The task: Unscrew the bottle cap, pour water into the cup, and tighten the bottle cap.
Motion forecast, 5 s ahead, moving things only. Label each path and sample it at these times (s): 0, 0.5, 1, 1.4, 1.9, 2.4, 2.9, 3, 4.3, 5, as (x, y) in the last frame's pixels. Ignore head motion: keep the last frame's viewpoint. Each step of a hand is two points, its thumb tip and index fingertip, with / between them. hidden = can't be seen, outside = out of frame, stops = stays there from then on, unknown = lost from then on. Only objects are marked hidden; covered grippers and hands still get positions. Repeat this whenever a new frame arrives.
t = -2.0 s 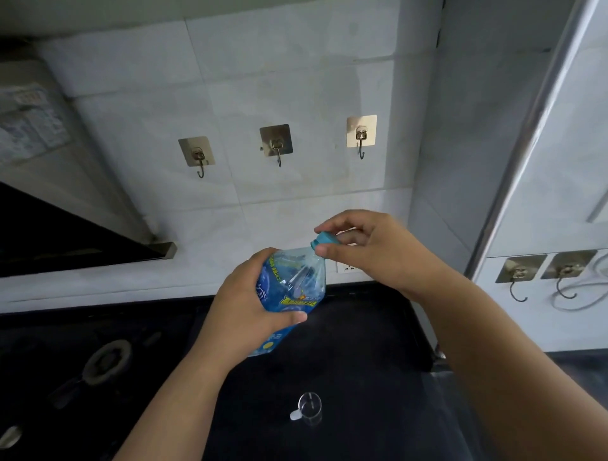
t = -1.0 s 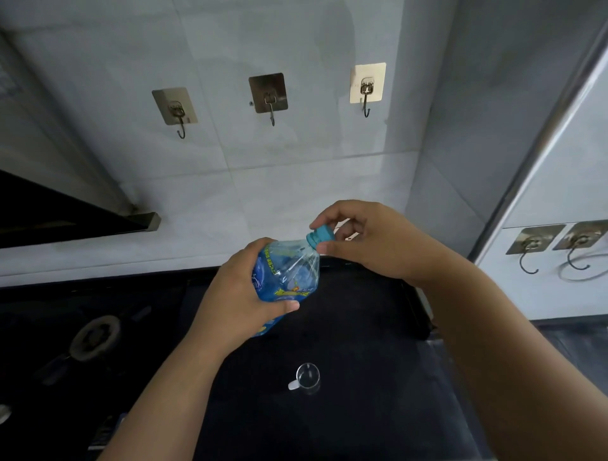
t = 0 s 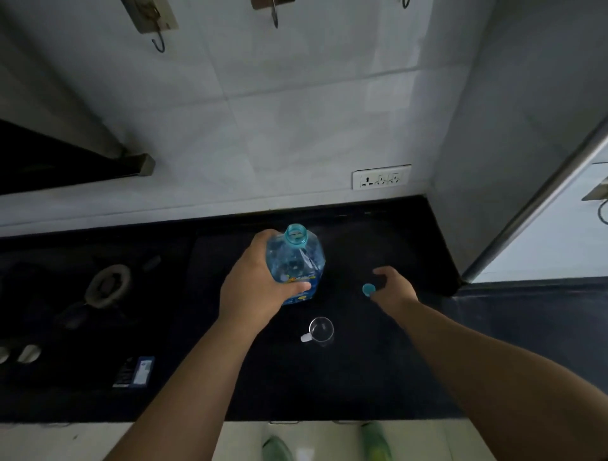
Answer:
blue plastic water bottle: (295, 264) (350, 265) (376, 302) (374, 311) (376, 305) (365, 254) (299, 233) (286, 238) (280, 244) (300, 242)
small clear glass cup with handle: (321, 331) (321, 331) (321, 331) (321, 331) (322, 313) (276, 246) outside outside outside (8, 324)
left hand: (311, 285)/(285, 239) (355, 296)/(342, 237) (321, 323)/(313, 293) (309, 337)/(309, 343) (312, 320)/(319, 330) (265, 246)/(260, 280) (66, 238)/(30, 304) (74, 239)/(18, 325) (70, 277)/outside (78, 269)/outside
right hand: (372, 296)/(375, 272) (342, 302)/(354, 238) (370, 327)/(390, 287) (367, 335)/(388, 297) (367, 328)/(389, 291) (335, 274)/(386, 221) (291, 292)/(309, 170) (283, 292)/(296, 171) (286, 288)/(252, 172) (303, 290)/(273, 170)

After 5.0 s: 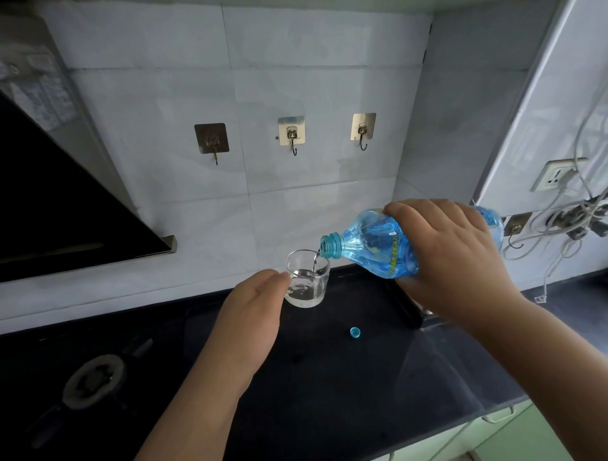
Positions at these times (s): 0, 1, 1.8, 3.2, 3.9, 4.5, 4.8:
blue plastic water bottle: (399, 243) (395, 240) (360, 321) (352, 353) (359, 349) stops
light blue bottle cap: (355, 332) (355, 332) (355, 332) (355, 332) (355, 332) (368, 334) (375, 335)
small clear glass cup with handle: (307, 278) (324, 267) (326, 306) (311, 354) stops
left hand: (283, 273)/(271, 306) (301, 265)/(292, 287) (314, 312)/(315, 328) (307, 364)/(310, 370) (363, 366)/(349, 327) (364, 367)/(345, 331) (368, 366)/(348, 335)
right hand: (396, 271)/(390, 213) (389, 264)/(387, 213) (360, 335)/(370, 301) (358, 367)/(358, 332) (382, 343)/(358, 328) (373, 352)/(372, 348) (373, 342)/(372, 336)

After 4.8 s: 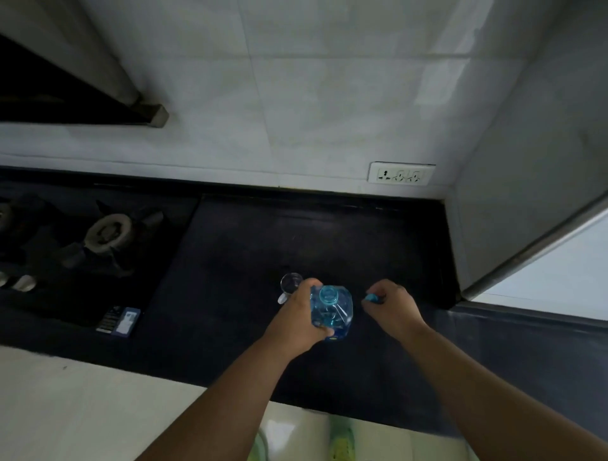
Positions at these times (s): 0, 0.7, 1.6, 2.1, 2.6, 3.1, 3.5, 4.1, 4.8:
blue plastic water bottle: (332, 310) (327, 270) (259, 243) (261, 228) (258, 234) (265, 238) (269, 236) (277, 248) (194, 261)
light blue bottle cap: (371, 298) (355, 215) (308, 192) (302, 171) (314, 165) (321, 173) (319, 178) (246, 177) (179, 176)
left hand: (332, 332)/(325, 287) (348, 294)/(333, 227) (287, 294)/(275, 190) (288, 274)/(267, 170) (290, 280)/(286, 187) (291, 281)/(288, 192) (286, 278)/(277, 183) (290, 284)/(283, 201) (207, 292)/(154, 185)
right hand: (364, 304)/(367, 297) (351, 229)/(343, 200) (274, 189)/(319, 193) (286, 180)/(303, 161) (263, 151)/(338, 182) (286, 131)/(353, 190) (279, 136)/(344, 190) (308, 160)/(341, 217) (228, 313)/(231, 241)

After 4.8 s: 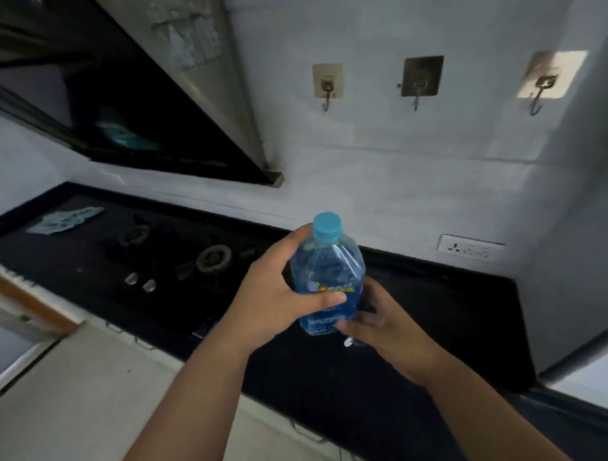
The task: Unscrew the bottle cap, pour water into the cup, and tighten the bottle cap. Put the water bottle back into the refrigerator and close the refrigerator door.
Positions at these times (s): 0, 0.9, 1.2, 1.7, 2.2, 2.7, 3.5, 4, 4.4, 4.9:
blue plastic water bottle: (327, 280) (88, 373) outside outside hidden hidden hidden hidden hidden outside
light blue bottle cap: (327, 225) (44, 316) outside outside hidden hidden hidden hidden hidden outside
left hand: (342, 299)/(321, 229) (81, 384)/(30, 328) outside outside unknown
right hand: (338, 324)/(343, 274) (131, 402)/(124, 347) outside outside outside unknown

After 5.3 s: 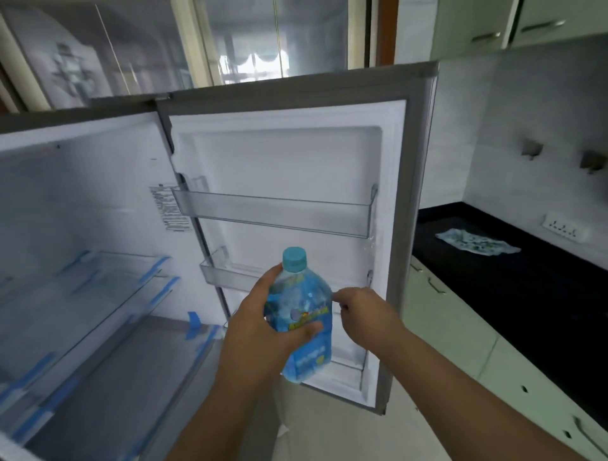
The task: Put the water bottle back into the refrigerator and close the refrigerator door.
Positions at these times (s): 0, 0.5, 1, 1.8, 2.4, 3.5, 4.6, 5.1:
blue plastic water bottle: (299, 318) (283, 252) (277, 239) (292, 250) (285, 252) (285, 252) hidden hidden
light blue bottle cap: (295, 259) (225, 232) (231, 236) (239, 245) (244, 251) hidden hidden hidden
dark gray upper refrigerator door: (295, 238) (295, 238) (295, 238) (295, 238) (295, 215) (279, 265) (144, 297) (154, 299)
left hand: (320, 325)/(286, 267) (260, 234)/(255, 227) (231, 230)/(234, 230) (268, 263)/(273, 245) (371, 280)/(369, 250) (284, 382)/(267, 330) outside (0, 452)/outside
right hand: (347, 305)/(324, 293) (297, 284)/(298, 233) (289, 262)/(297, 221) (303, 260)/(312, 229) (389, 276)/(394, 262) (352, 290)/(375, 245) outside outside

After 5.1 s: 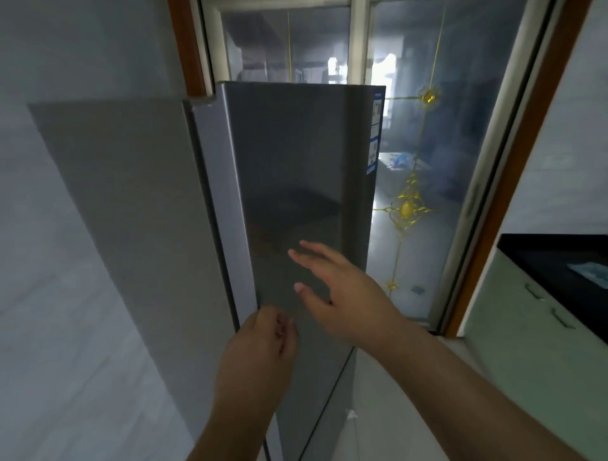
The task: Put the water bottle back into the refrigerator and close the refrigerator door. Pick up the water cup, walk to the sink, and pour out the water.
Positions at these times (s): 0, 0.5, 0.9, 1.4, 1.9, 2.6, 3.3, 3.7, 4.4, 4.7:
left hand: (291, 324)/(286, 328) (475, 355)/(471, 332) outside unknown
right hand: (297, 285)/(289, 247) (562, 395)/(580, 361) unknown

